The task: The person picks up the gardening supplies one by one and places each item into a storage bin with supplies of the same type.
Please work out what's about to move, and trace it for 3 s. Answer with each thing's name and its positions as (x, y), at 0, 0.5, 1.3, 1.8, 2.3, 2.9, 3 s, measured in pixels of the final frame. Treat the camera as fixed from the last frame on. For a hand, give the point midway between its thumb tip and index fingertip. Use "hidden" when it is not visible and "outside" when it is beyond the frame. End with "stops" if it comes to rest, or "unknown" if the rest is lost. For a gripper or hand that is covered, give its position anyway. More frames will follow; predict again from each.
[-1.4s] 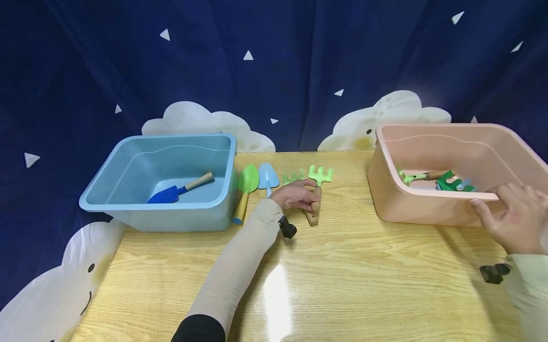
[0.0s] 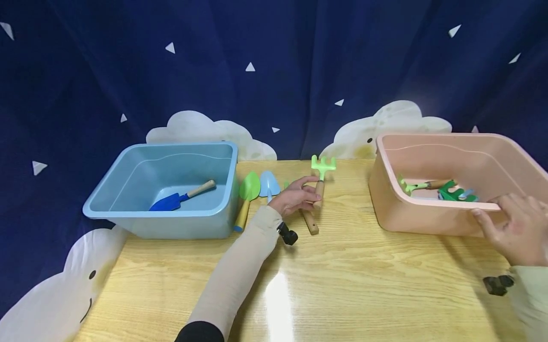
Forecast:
light green hand rake with pale wooden handle: (321, 181) (321, 177) (322, 170) (324, 160) (327, 155) (333, 142) (333, 139)
left hand: (322, 187) (322, 185) (322, 177) (324, 168) (326, 164) (329, 152) (330, 149)

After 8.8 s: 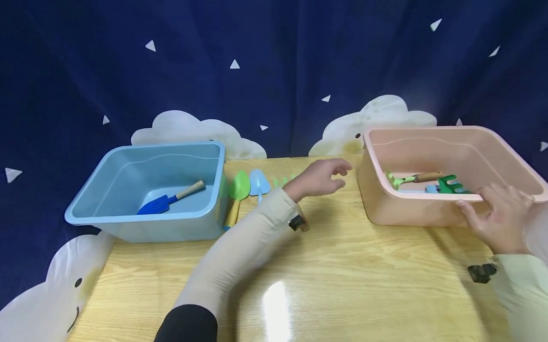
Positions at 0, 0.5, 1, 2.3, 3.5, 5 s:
left hand: (350, 174) (306, 192) (295, 199) (293, 204) (293, 209) (298, 207)

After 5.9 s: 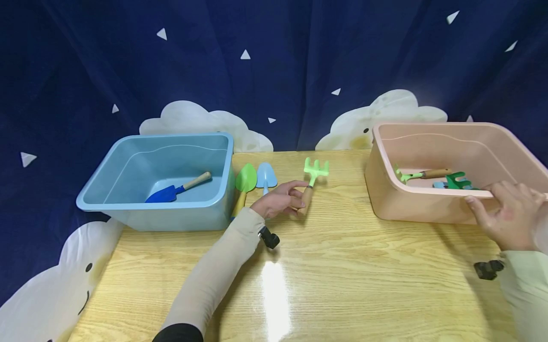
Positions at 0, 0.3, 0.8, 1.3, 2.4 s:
light green hand rake with brown wooden handle: (310, 186) (314, 174) (318, 156) (324, 139) (352, 127)
left hand: (309, 194) (313, 182) (316, 165) (320, 149) (344, 139)

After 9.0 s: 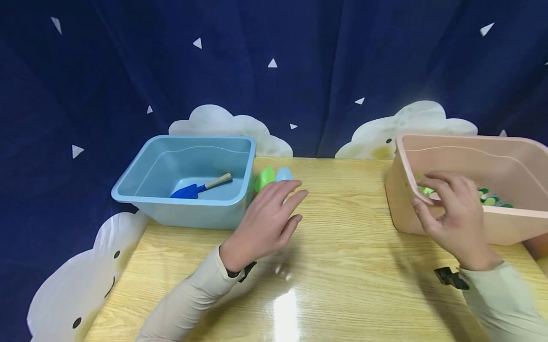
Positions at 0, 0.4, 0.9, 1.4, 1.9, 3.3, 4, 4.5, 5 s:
light blue toy trowel: (284, 181) (284, 181) (284, 181) (284, 181) (284, 181) (284, 181) (277, 193) stops
left hand: (305, 202) (282, 203) (248, 200) (210, 199) (193, 201) (197, 199) stops
right hand: (419, 191) (375, 194) (332, 198) (301, 198) (285, 201) stops

